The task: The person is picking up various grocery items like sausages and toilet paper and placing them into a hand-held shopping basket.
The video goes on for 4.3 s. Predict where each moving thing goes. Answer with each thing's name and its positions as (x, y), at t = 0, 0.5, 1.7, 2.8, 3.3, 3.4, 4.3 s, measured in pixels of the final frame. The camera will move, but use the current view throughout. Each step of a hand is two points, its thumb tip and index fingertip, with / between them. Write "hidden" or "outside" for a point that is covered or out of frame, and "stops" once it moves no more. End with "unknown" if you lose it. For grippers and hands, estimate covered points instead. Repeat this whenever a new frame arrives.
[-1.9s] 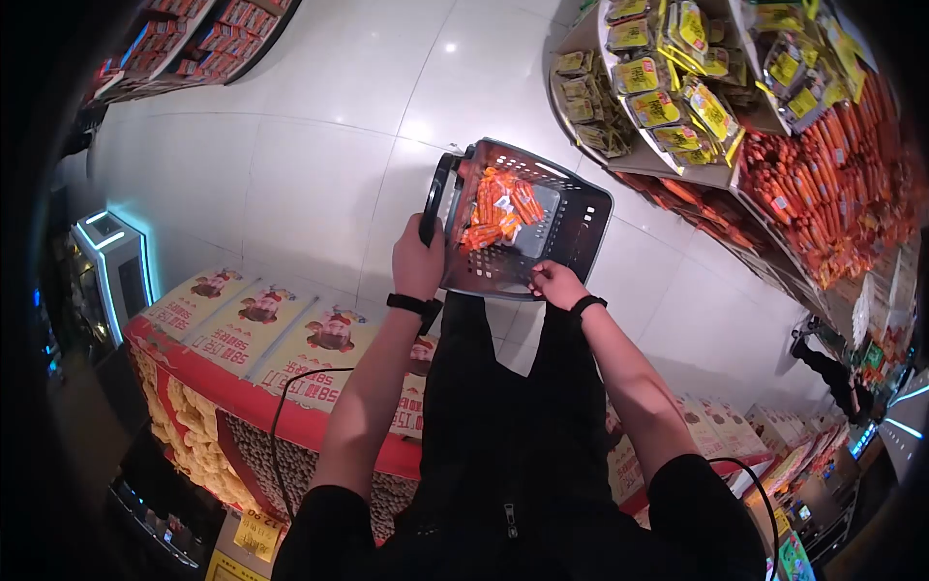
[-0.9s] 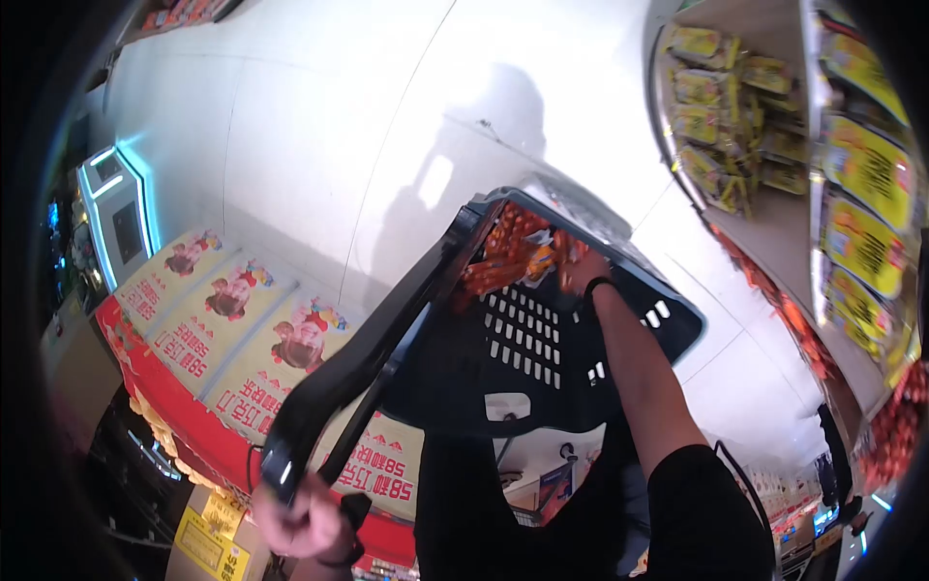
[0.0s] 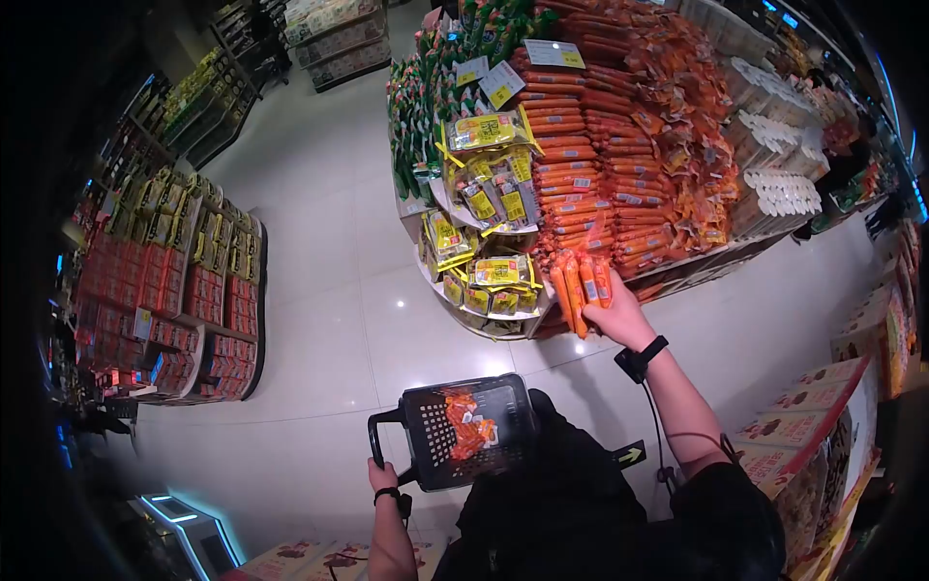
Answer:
black plastic shopping basket: (464, 430) (477, 426) (468, 424) (439, 418) (443, 414) (445, 413) (541, 404)
bundle of orange sausages in red netting: (581, 288) (559, 180) stops
bundle of orange sausages in red netting: (464, 446) (464, 446) (464, 446) (472, 448) (456, 426) (458, 423) (543, 386)
left hand: (385, 464)/(380, 460) (399, 475)/(388, 472) (397, 467)/(384, 470) (395, 460)/(396, 469) (386, 451)/(386, 458) (384, 450)/(375, 451) (551, 348)/(555, 346)
right hand: (586, 306)/(593, 275) (593, 186)/(582, 167) (576, 211)/(571, 196) (471, 444)/(461, 440) (459, 431)/(452, 416) (453, 424)/(444, 407) (562, 413)/(544, 355)

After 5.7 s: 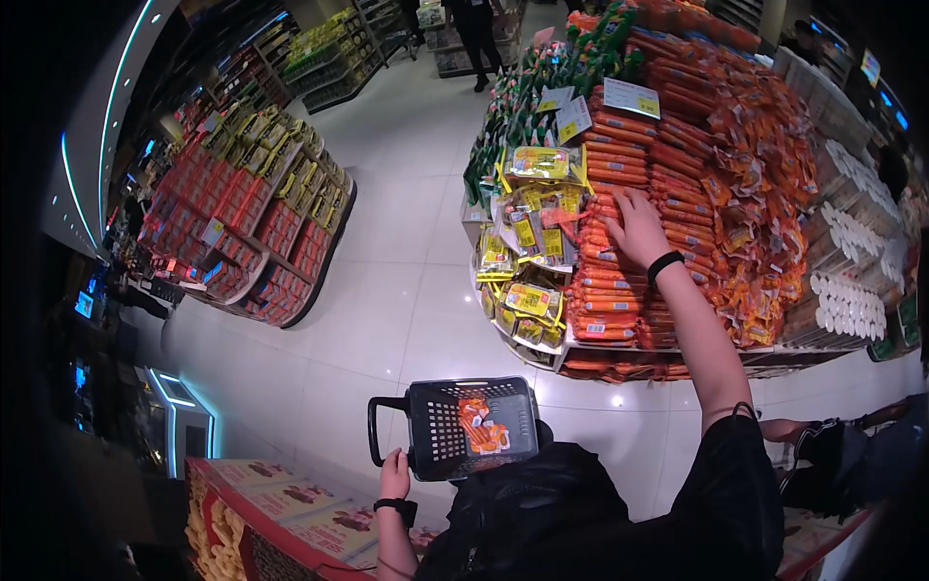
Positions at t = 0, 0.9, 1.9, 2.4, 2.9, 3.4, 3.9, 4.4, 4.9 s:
bundle of orange sausages in red netting: (610, 208) (620, 228) stops
bundle of orange sausages in red netting: (472, 417) (472, 417) (471, 425) (459, 426) (502, 446) (521, 484) (507, 494) (585, 430) (680, 362)
left hand: (401, 453)/(399, 449) (382, 442)/(375, 441) (392, 460)/(393, 459) (384, 445)/(382, 444) (483, 449)/(477, 432) (500, 459)/(513, 458) (481, 479)/(496, 483) (586, 418)/(589, 424) (679, 350)/(676, 359)
right hand: (611, 221)/(618, 190) (504, 349)/(500, 336) (466, 433)/(480, 426) (470, 440)/(472, 425) (514, 465)/(511, 445) (523, 509)/(529, 473) (505, 523)/(508, 482) (581, 457)/(576, 413) (680, 393)/(668, 341)

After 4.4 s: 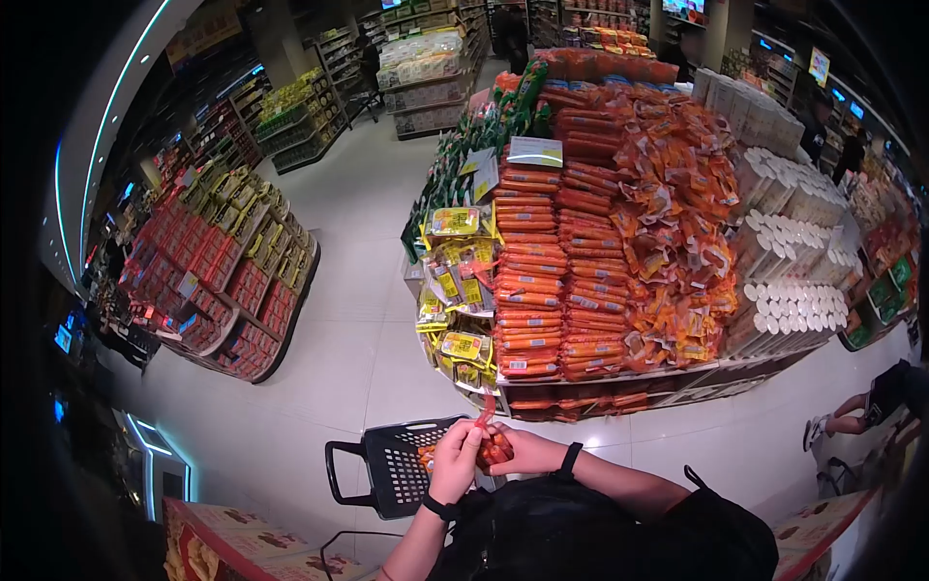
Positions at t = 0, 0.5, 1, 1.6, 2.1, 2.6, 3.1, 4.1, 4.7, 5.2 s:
black plastic shopping basket: (414, 465) (414, 465) (414, 465) (414, 465) (414, 465) (412, 468) (416, 465) (425, 469) (444, 474) (448, 466)
bundle of orange sausages in red netting: (491, 447) (552, 401) (546, 418) (487, 486) (434, 503) (452, 464) (487, 458) (469, 461) stops
left hand: (479, 431)/(486, 438) (563, 368)/(565, 377) (560, 396)/(564, 395) (457, 497)/(459, 489) (378, 501)/(378, 495) (336, 464)/(326, 464) (337, 466)/(339, 475) (338, 472)/(336, 476) (355, 484)/(350, 485) (404, 513)/(378, 510)
right hand: (491, 472)/(488, 435) (574, 408)/(562, 364) (566, 387)/(559, 384) (457, 487)/(454, 484) (386, 503)/(390, 500) (421, 459)/(422, 457) (475, 455)/(476, 456) (504, 467)/(498, 469) (595, 486)/(591, 483) (660, 312)/(660, 306)

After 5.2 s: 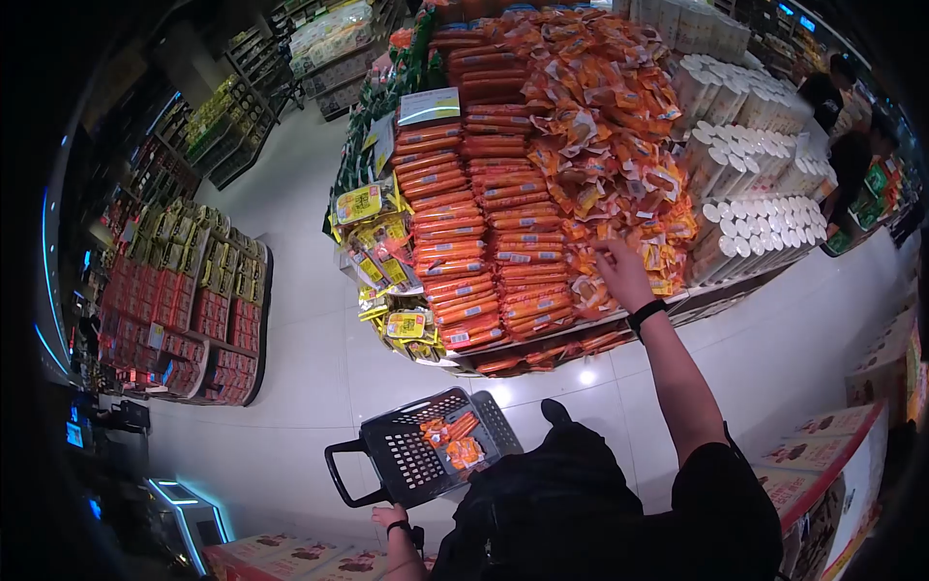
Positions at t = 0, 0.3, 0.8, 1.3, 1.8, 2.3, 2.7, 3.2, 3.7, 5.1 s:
bunch of orange snack packets: (584, 160) (584, 160) (571, 137) (578, 146) (562, 113) (559, 99) (550, 76) (555, 48) (546, 50) (411, 462)
left hand: (396, 504)/(372, 507) (438, 468)/(423, 464) (499, 336)/(500, 330) (547, 187)/(563, 199) (561, 170)/(571, 181) (554, 182)/(563, 188) (531, 187)/(544, 188) (521, 183)/(534, 180) (516, 179)/(539, 175) (331, 473)/(327, 473)
right hand: (598, 258)/(598, 250) (593, 177)/(594, 166) (587, 136)/(584, 135) (590, 146)/(593, 143) (564, 135)/(570, 100) (562, 90)/(562, 76) (559, 60)/(560, 46) (575, 20)/(578, 12) (565, 10)/outside (416, 467)/(410, 458)

